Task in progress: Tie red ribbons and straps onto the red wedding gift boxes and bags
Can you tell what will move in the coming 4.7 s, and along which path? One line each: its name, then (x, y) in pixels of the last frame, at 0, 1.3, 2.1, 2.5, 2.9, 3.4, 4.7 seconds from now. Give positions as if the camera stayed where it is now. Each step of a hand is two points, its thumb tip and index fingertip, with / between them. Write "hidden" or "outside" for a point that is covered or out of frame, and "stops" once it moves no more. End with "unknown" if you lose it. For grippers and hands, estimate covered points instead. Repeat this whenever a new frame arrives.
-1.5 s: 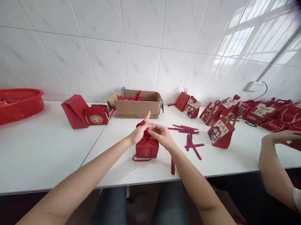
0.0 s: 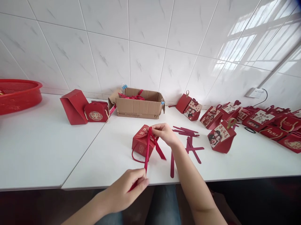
red gift box with cord handle: (143, 141) (145, 151) (146, 149) (145, 148) (145, 148) (146, 148) (143, 146)
red satin ribbon: (150, 137) (145, 147) (147, 142) (145, 141) (145, 140) (147, 141) (145, 132)
left hand: (149, 178)/(141, 188) (142, 140)/(150, 140) (148, 132)/(149, 136) (147, 133)/(148, 136) (144, 133)/(147, 135) (143, 134)/(143, 137) (128, 124)/(128, 130)
right hand: (150, 130)/(149, 134) (152, 137)/(148, 141) (154, 134)/(151, 140) (153, 133)/(148, 136) (151, 133)/(147, 137) (153, 133)/(147, 138) (152, 133)/(146, 136)

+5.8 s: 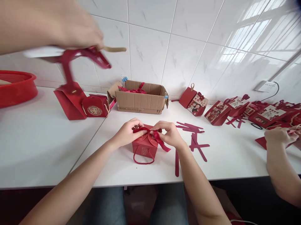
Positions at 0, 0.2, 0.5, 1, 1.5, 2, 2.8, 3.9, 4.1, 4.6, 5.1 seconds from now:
left hand: (147, 130)/(144, 131) (147, 128)/(141, 133) (143, 127)/(135, 134) (141, 128)/(133, 134) (145, 133)/(138, 133) (145, 133)/(139, 134) (145, 126)/(140, 132) (144, 131)/(135, 134) (144, 130)/(135, 133) (144, 130)/(140, 125) (146, 131)/(146, 131)
right hand: (152, 133)/(150, 133) (152, 131)/(152, 134) (158, 130)/(155, 133) (159, 131)/(158, 134) (151, 147)/(148, 129) (151, 144)/(149, 129) (160, 124)/(165, 131) (160, 131)/(168, 137) (160, 135)/(167, 138) (159, 137)/(162, 137) (166, 131)/(165, 133)

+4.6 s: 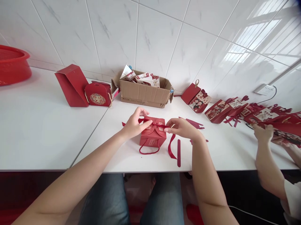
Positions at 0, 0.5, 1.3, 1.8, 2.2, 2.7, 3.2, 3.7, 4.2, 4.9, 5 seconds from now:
red satin ribbon: (160, 127) (164, 122) (163, 117) (160, 116) (158, 116) (157, 117) (158, 122) (160, 119) (162, 118) (158, 117) (158, 117)
left hand: (151, 121)/(147, 117) (152, 123)/(151, 123) (160, 113)/(159, 117) (158, 113)/(158, 117) (155, 112)/(155, 116) (155, 113)/(154, 117) (148, 121)/(145, 118) (153, 120)/(145, 124) (170, 110)/(166, 112) (159, 120)/(158, 118) (159, 120)/(156, 119)
right hand: (164, 129)/(167, 129) (174, 124)/(172, 126) (166, 121)/(164, 117) (160, 121)/(155, 119) (162, 116)/(157, 118) (157, 122)/(153, 120) (157, 123)/(155, 123) (160, 121)/(158, 121) (161, 124)/(157, 126) (159, 120)/(155, 123) (160, 120)/(159, 118)

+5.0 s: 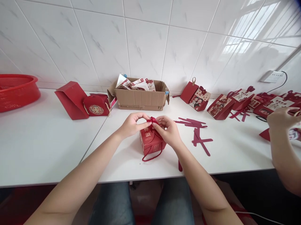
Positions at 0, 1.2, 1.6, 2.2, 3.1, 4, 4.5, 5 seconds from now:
red satin ribbon: (152, 121) (152, 123) (151, 124) (150, 123) (150, 123) (151, 126) (154, 129) (153, 130)
left hand: (152, 124)/(150, 123) (149, 123)/(148, 125) (150, 126)/(149, 128) (150, 124)/(151, 125) (147, 125)/(150, 126) (146, 127)/(147, 129) (147, 129)/(149, 130) (147, 129)/(149, 131)
right hand: (153, 124)/(153, 122) (154, 121)/(151, 126) (150, 125)/(150, 127) (153, 122)/(151, 128) (152, 124)/(149, 124) (158, 121)/(154, 123) (163, 119)/(160, 120) (164, 140)/(160, 130)

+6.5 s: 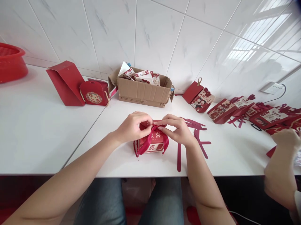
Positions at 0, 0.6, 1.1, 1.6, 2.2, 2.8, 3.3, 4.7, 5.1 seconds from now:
left hand: (151, 125)/(151, 128) (147, 124)/(152, 122) (147, 123)/(152, 126) (151, 126)/(152, 125) (151, 122)/(151, 123) (149, 122)/(148, 122) (147, 123)/(147, 123) (143, 122)/(148, 121) (143, 123)/(146, 121)
right hand: (161, 128)/(154, 125) (163, 128)/(156, 125) (166, 131)/(153, 126) (163, 133)/(159, 124) (161, 123)/(159, 119) (161, 122)/(159, 120) (163, 124)/(159, 123) (164, 132)/(152, 132) (163, 131)/(155, 127)

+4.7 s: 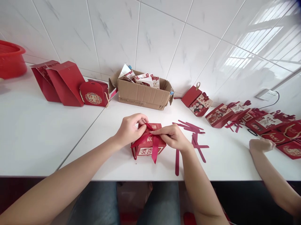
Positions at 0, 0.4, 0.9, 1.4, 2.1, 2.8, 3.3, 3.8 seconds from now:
left hand: (143, 125)/(147, 124) (143, 125)/(146, 124) (142, 125)/(147, 124) (142, 126)/(145, 125) (147, 128)/(144, 133) (150, 125)/(146, 134) (149, 125)/(144, 133) (149, 125)/(143, 133)
right hand: (164, 135)/(151, 135) (162, 133)/(155, 130) (162, 134)/(152, 133) (160, 133)/(155, 129) (155, 132)/(152, 128) (153, 134)/(153, 137) stops

